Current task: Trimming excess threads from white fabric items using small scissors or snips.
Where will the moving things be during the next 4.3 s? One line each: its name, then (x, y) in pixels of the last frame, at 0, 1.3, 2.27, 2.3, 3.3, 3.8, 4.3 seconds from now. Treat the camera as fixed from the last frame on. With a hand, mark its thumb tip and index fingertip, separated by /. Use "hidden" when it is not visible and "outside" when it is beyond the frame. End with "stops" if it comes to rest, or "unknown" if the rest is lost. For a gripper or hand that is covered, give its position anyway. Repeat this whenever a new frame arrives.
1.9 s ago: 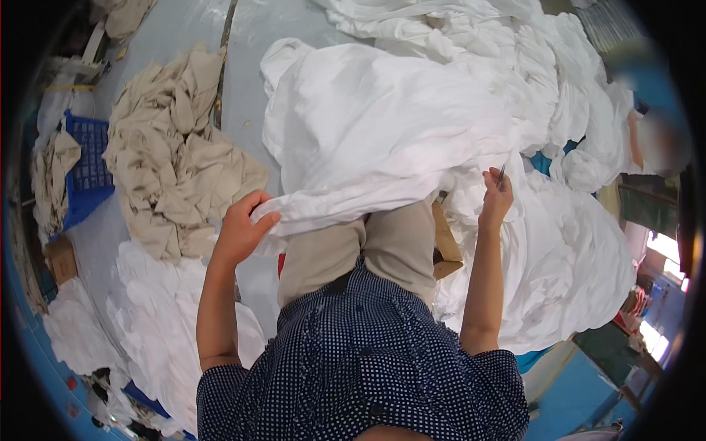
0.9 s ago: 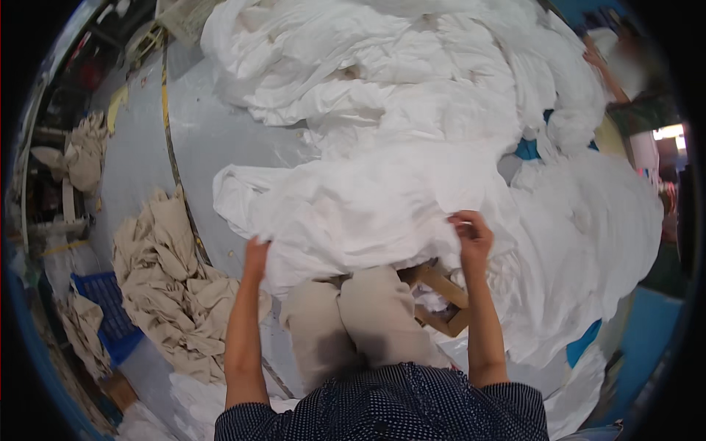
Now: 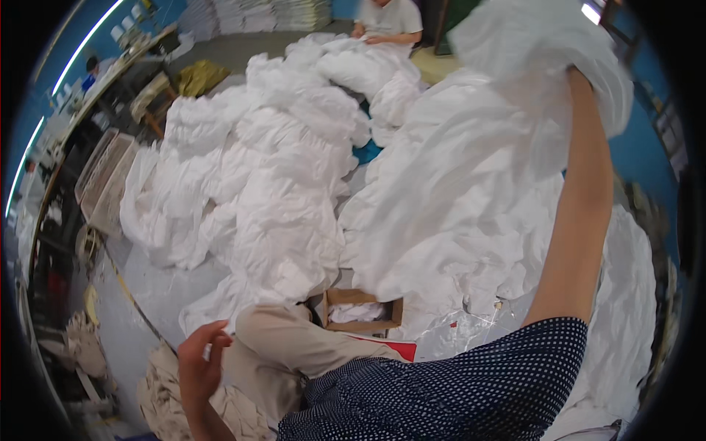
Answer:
white fabric sheet: (491, 154) (408, 190) stops
white fabric sheet: hidden (244, 265) (191, 332) (189, 336) (152, 339) (189, 347) (226, 334)
small black thread snips: hidden (185, 334) (227, 269) (226, 271) (278, 99) (157, 199) hidden
left hand: (225, 338)/(227, 325) (229, 328)/(236, 320) (203, 330)/(217, 332) (206, 332)/(217, 336) outside (196, 354)/(204, 348) (219, 381)/(210, 372)
right hand: (569, 124)/(569, 116) (190, 333)/(186, 325) (224, 279)/(230, 272) (223, 283)/(230, 274) (269, 114)/(269, 113) (170, 210)/(157, 212) (240, 249)/(240, 254)

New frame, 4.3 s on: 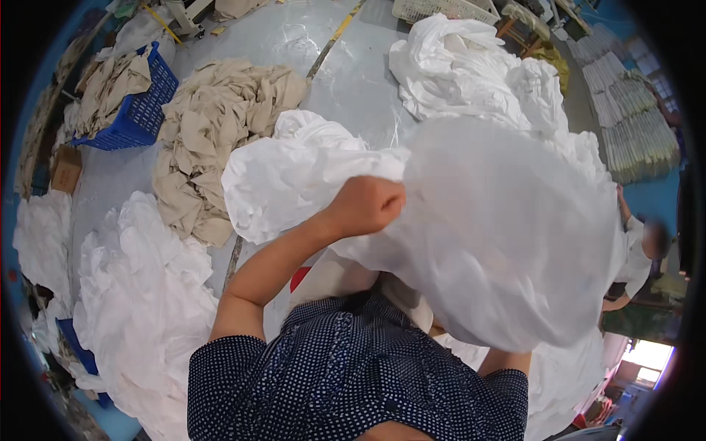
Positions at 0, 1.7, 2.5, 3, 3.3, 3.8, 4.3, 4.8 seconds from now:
white fabric sheet: (452, 215) (387, 120) (393, 194) (474, 176) (372, 196) (402, 174) (410, 119) (358, 195)
small black thread snips: hidden hidden (535, 166) (626, 234) (516, 219) (478, 225) (557, 165) (457, 276)
left hand: (397, 212)/(404, 198) (425, 243)/(448, 238) (363, 296)/(366, 279) (308, 82)/(304, 82) (261, 194)/(263, 179) (358, 173)/(367, 158) outside (115, 187)/(124, 166)
right hand: (531, 227)/(521, 221) (490, 245)/(494, 235) (526, 164)/(523, 164) (621, 233)/(620, 231) (500, 219)/(505, 205) (474, 226)/(477, 218) (553, 162)/(555, 164) (459, 281)/(460, 267)

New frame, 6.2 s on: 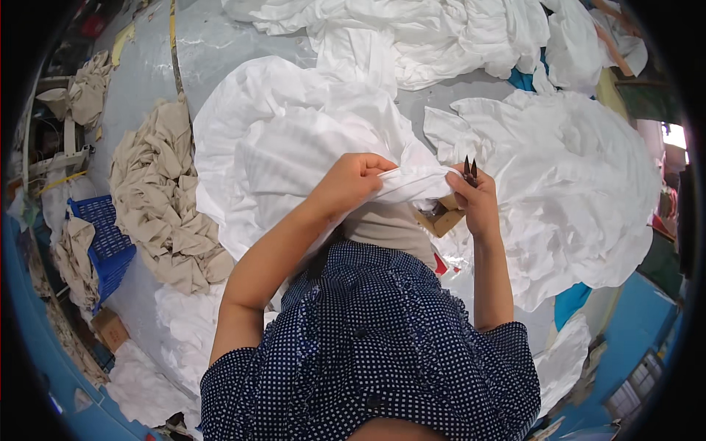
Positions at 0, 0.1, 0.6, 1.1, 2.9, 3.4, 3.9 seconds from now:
white fabric sheet: (303, 149) (302, 150) (302, 141) (339, 127) (247, 49) (218, 72) (192, 97)
small black thread snips: (470, 172) (468, 172) (448, 205) hidden hidden hidden hidden
left hand: (380, 185)/(396, 174) (368, 189)/(392, 173) (394, 194)/(412, 189) (431, 132)/(438, 119) (301, 123)/(309, 97) (209, 71)/(183, 50) (120, 209)/(125, 207)
right hand: (450, 174)/(449, 174) (448, 174)/(447, 173) (428, 212)/(421, 200) (373, 232)/(356, 216) unknown

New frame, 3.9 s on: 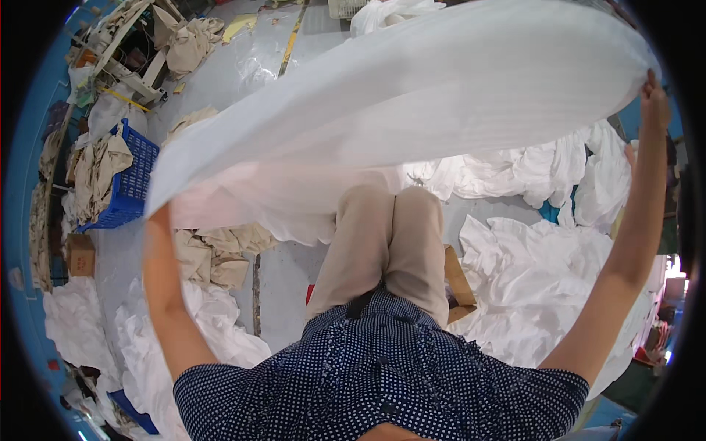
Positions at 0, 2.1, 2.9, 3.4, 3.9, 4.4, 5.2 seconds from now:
white fabric sheet: (375, 121) (388, 202) (394, 202) (392, 201) (399, 198) (398, 202) (381, 194)
small black thread snips: hidden (473, 244) (482, 244) (511, 245) (523, 231) (549, 218) (553, 224)
left hand: (196, 160)/(198, 162) (457, 235)/(456, 238) (461, 243)/(466, 237) (457, 231)/(456, 230) (443, 213)/(451, 200) (351, 222)/(353, 223) (318, 226)/(324, 220)

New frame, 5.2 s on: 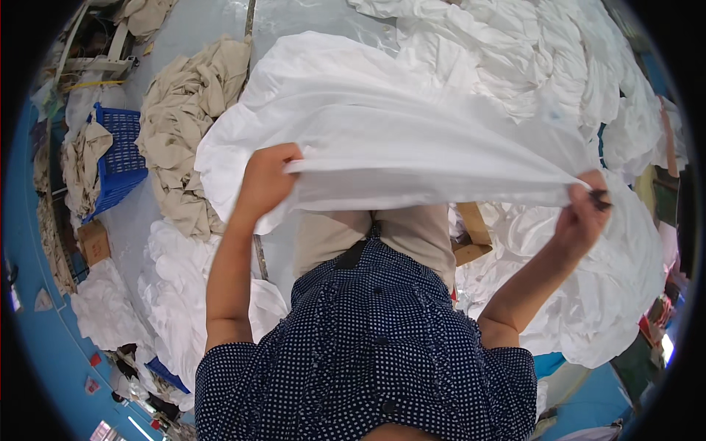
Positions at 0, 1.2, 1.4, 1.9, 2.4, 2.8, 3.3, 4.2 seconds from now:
white fabric sheet: (359, 132) (348, 118) (359, 116) (357, 124) (357, 119) (360, 118) (357, 116) (353, 118)
small black thread snips: (599, 200) (467, 170) (473, 193) (461, 200) (452, 190) (445, 182) stops
left hand: (289, 176)/(296, 166) (418, 176)/(414, 176) (424, 185)/(424, 184) (419, 189)/(422, 181) (419, 185)/(422, 176) (415, 178)/(419, 174) stops
right hand: (575, 187)/(579, 193) (447, 175)/(448, 174) (453, 193)/(455, 194) (439, 190)/(443, 167) (474, 208)/(468, 202) (438, 185)/(449, 178) (435, 184)/(447, 178) (429, 189)/(442, 178)

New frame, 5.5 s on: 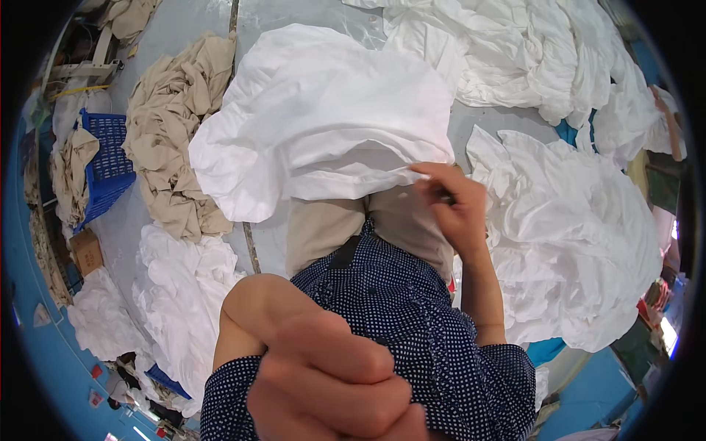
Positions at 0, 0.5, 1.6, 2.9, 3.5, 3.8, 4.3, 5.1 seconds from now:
white fabric sheet: (320, 121) (317, 101) (324, 99) (327, 102) (327, 100) (320, 100) (367, 102) (374, 115)
small black thread snips: (443, 195) (436, 196) (449, 161) (437, 174) (445, 164) (449, 159) (520, 151) (586, 147)
left hand: (428, 407)/(413, 418) (412, 150)/(427, 138) (421, 138)/(416, 145) (426, 149)/(418, 153) (424, 151)/(418, 154) (417, 155)/(417, 150) (199, 141)/(198, 130) (260, 154)/(265, 136)
right hand: (426, 188)/(422, 171) (420, 189)/(430, 191) (427, 170)/(427, 157) (430, 179)/(440, 170) (450, 211)/(449, 203) (439, 170)/(437, 142) (652, 168)/(652, 170) (580, 146)/(574, 150)

